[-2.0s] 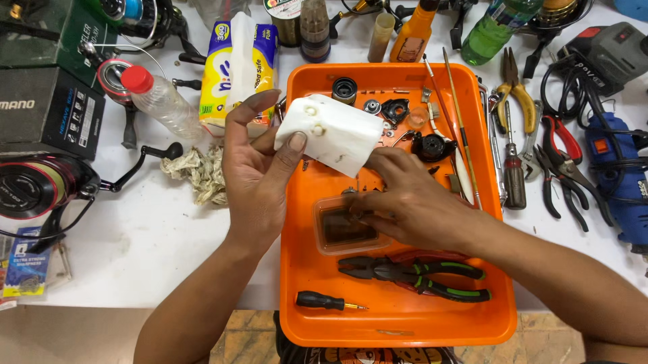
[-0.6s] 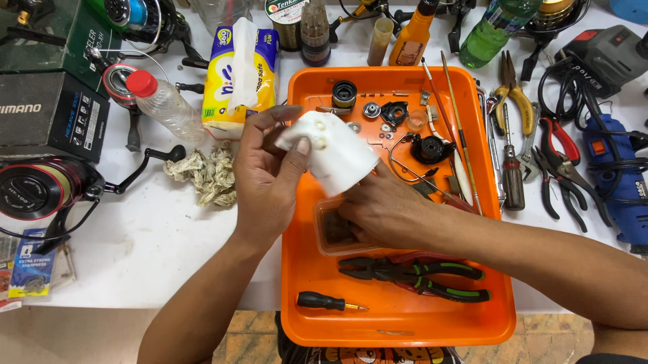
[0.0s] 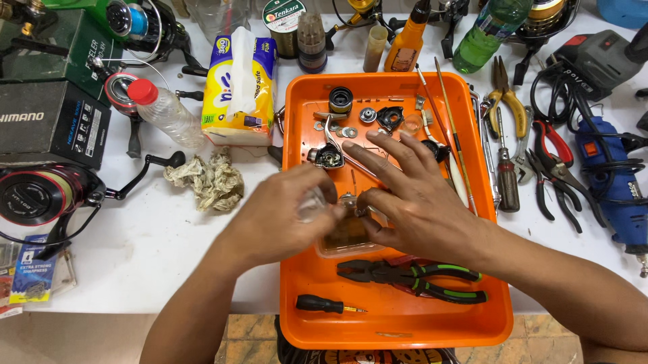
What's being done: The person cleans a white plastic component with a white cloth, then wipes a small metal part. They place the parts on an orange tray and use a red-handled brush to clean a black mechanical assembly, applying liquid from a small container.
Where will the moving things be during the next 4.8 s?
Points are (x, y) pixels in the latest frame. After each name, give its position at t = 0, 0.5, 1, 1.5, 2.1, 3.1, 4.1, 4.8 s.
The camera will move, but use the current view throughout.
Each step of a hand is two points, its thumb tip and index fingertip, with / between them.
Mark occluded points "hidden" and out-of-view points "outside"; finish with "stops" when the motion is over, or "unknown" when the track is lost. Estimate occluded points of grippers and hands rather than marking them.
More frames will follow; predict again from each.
white tissue cloth: (314, 205) (332, 208) (330, 202) (335, 205) (337, 206) (324, 189) (325, 157) (332, 155)
left hand: (342, 213)/(329, 202) (350, 221)/(353, 219) (351, 212)/(351, 208) (350, 219)/(350, 209) (358, 218)/(357, 206) (331, 201)/(346, 166) (328, 165)/(307, 135) (336, 173)/(310, 155)
right hand: (360, 214)/(369, 204) (354, 221)/(356, 201) (386, 251)/(370, 215) (403, 249)/(372, 205) (414, 238)/(394, 201) (359, 221)/(362, 220) (350, 220)/(350, 211) (374, 219)/(376, 207)

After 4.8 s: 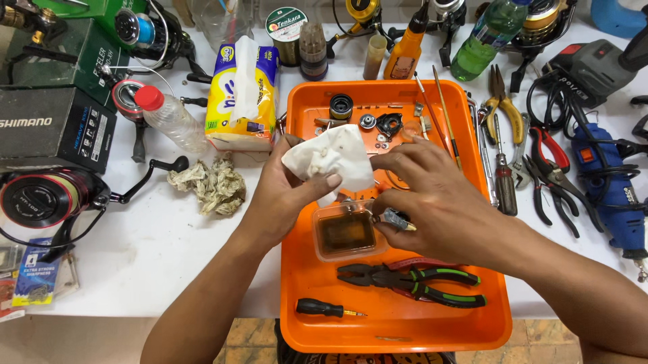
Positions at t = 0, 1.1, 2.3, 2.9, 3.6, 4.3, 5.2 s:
white tissue cloth: (332, 160) (358, 178) (360, 183) (365, 204) (367, 194) (370, 201) (366, 184)
left hand: (336, 177)/(311, 159) (356, 186)/(353, 167) (367, 194)/(362, 176) (370, 204)/(361, 210) (367, 198)/(367, 188) (371, 209)/(365, 177) (356, 189)/(357, 177)
right hand: (373, 221)/(375, 210) (400, 155)/(392, 143) (374, 182)/(372, 199) (373, 198)/(367, 210) (384, 191)/(386, 196) (395, 192)/(384, 191) (389, 196)/(387, 181)

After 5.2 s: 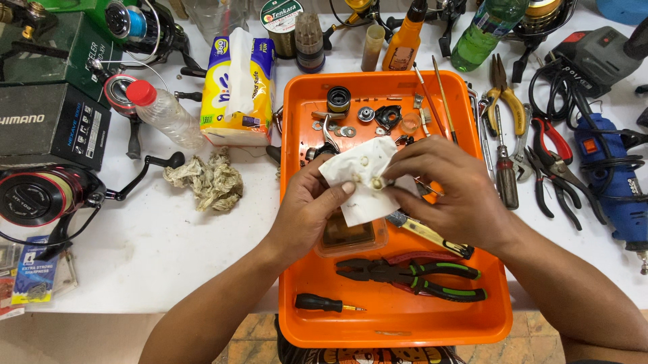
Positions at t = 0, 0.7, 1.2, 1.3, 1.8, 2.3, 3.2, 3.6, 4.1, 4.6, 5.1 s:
white tissue cloth: (364, 179) (370, 174) (362, 175) (367, 176) (368, 168) (376, 180) (391, 169) (391, 169) (391, 160) (393, 156) (379, 163)
left hand: (354, 184)/(355, 172) (370, 200)/(358, 160) (370, 191)/(356, 163) (368, 187)/(360, 169) (363, 183)/(354, 167) (370, 197)/(358, 188) (385, 226)/(387, 175) (380, 230)/(381, 175) (370, 233)/(371, 149) (375, 245)/(374, 145) (367, 219)/(358, 148)
right hand: (388, 191)/(386, 176) (368, 214)/(372, 180) (379, 193)/(379, 177) (388, 186)/(385, 176) (400, 181)/(378, 139) (375, 205)/(380, 163) (385, 182)/(389, 183) (387, 176)/(395, 190) (396, 172)/(396, 175) (394, 168)/(392, 181) (385, 182)/(393, 196)

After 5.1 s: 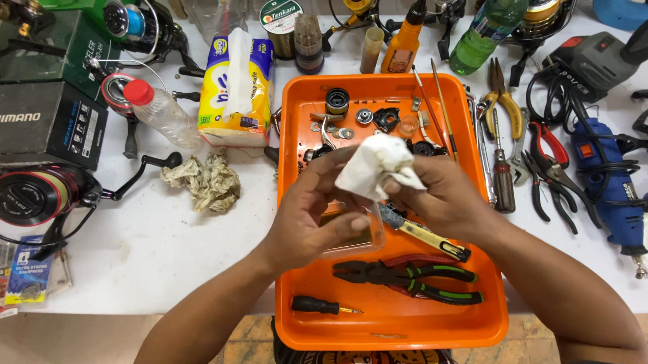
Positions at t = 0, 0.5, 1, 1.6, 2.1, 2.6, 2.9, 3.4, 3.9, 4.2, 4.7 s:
white tissue cloth: (379, 167) (360, 175) (366, 185) (365, 189) (355, 157) (266, 147) (252, 118) (321, 157) (314, 149) (306, 150) (335, 146)
small metal bearing: hidden hidden (370, 195) (372, 199) (346, 195) (324, 191) (313, 189) (313, 192) stops
left hand: (365, 222)/(358, 151) (352, 180)/(351, 172) (361, 197)/(350, 169) (364, 203)/(350, 165) (334, 176)/(333, 162) (249, 138)/(247, 130) (252, 115)/(234, 101) (332, 170)/(325, 155) (310, 151)/(307, 141) (304, 150)/(302, 145) (323, 158)/(329, 147)
right hand: (384, 186)/(392, 200) (381, 194)/(386, 164) (389, 201)/(381, 201) (396, 203)/(392, 187) (403, 184)/(404, 165) (347, 177)/(347, 171) (315, 187)/(309, 179) (336, 158)/(313, 122) (322, 154)/(317, 132) (319, 150)/(310, 130) (338, 157)/(332, 137)

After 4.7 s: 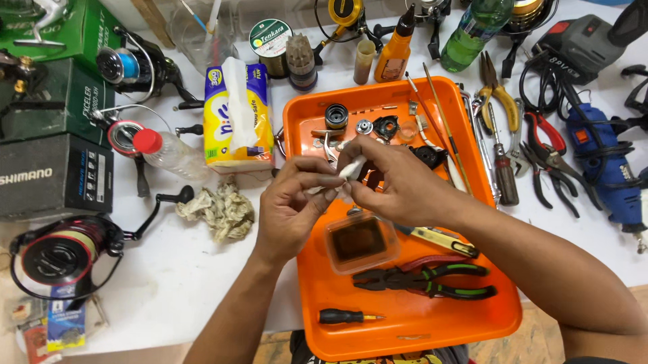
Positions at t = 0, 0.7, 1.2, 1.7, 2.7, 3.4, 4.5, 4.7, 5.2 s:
white tissue cloth: (344, 174) (376, 163) (404, 144) (465, 169) outside stops
small clear plastic tub: (361, 241) (361, 241) (367, 238) (369, 256) (359, 253) stops
yellow utility knife: (437, 238) (437, 238) (437, 238) (437, 238) (423, 226) (448, 223) (544, 193) stops
green and black pliers: (420, 280) (420, 280) (420, 280) (420, 280) (420, 280) (420, 280) (427, 283) (429, 286) (535, 158)
left hand: (336, 190)/(340, 179) (392, 180)/(381, 144) (376, 272)/(377, 208) (359, 299)/(378, 227) (379, 248)/(375, 202) (365, 228)/(363, 197) (347, 220)/(345, 198) stops
right hand: (348, 184)/(340, 166) (398, 166)/(390, 146) (422, 144)/(415, 131) (469, 159)/(446, 149) (426, 234)/(436, 221) (450, 243)/(453, 232) (454, 302)/(448, 264) (446, 302)/(439, 269) (516, 168)/(541, 156)

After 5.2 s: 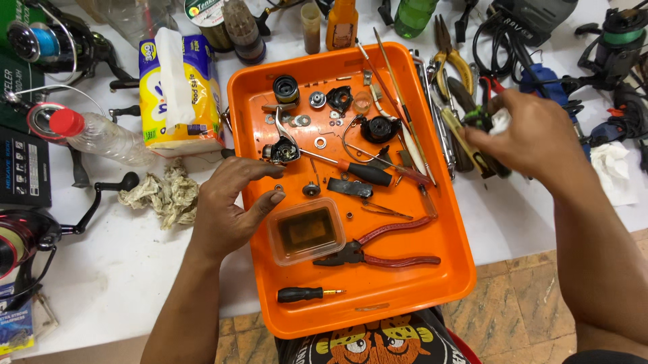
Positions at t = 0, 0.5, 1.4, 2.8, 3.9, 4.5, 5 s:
red-handled pliers: (377, 250) (377, 250) (461, 209) (485, 120) (485, 120) (485, 120) hidden
red and white toothbrush: (404, 128) (404, 128) (404, 128) (406, 137) hidden outside (98, 13)
left hand: (283, 193)/(280, 174) (285, 190)/(281, 174) (295, 196)/(290, 179) (310, 209)/(311, 189) (301, 214)/(297, 189) (303, 214)/(297, 190) (306, 212)/(303, 190)
right hand: (463, 132)/(488, 119) (397, 245)/(390, 200) (462, 235)/(458, 207) (377, 101)/(391, 101) unknown

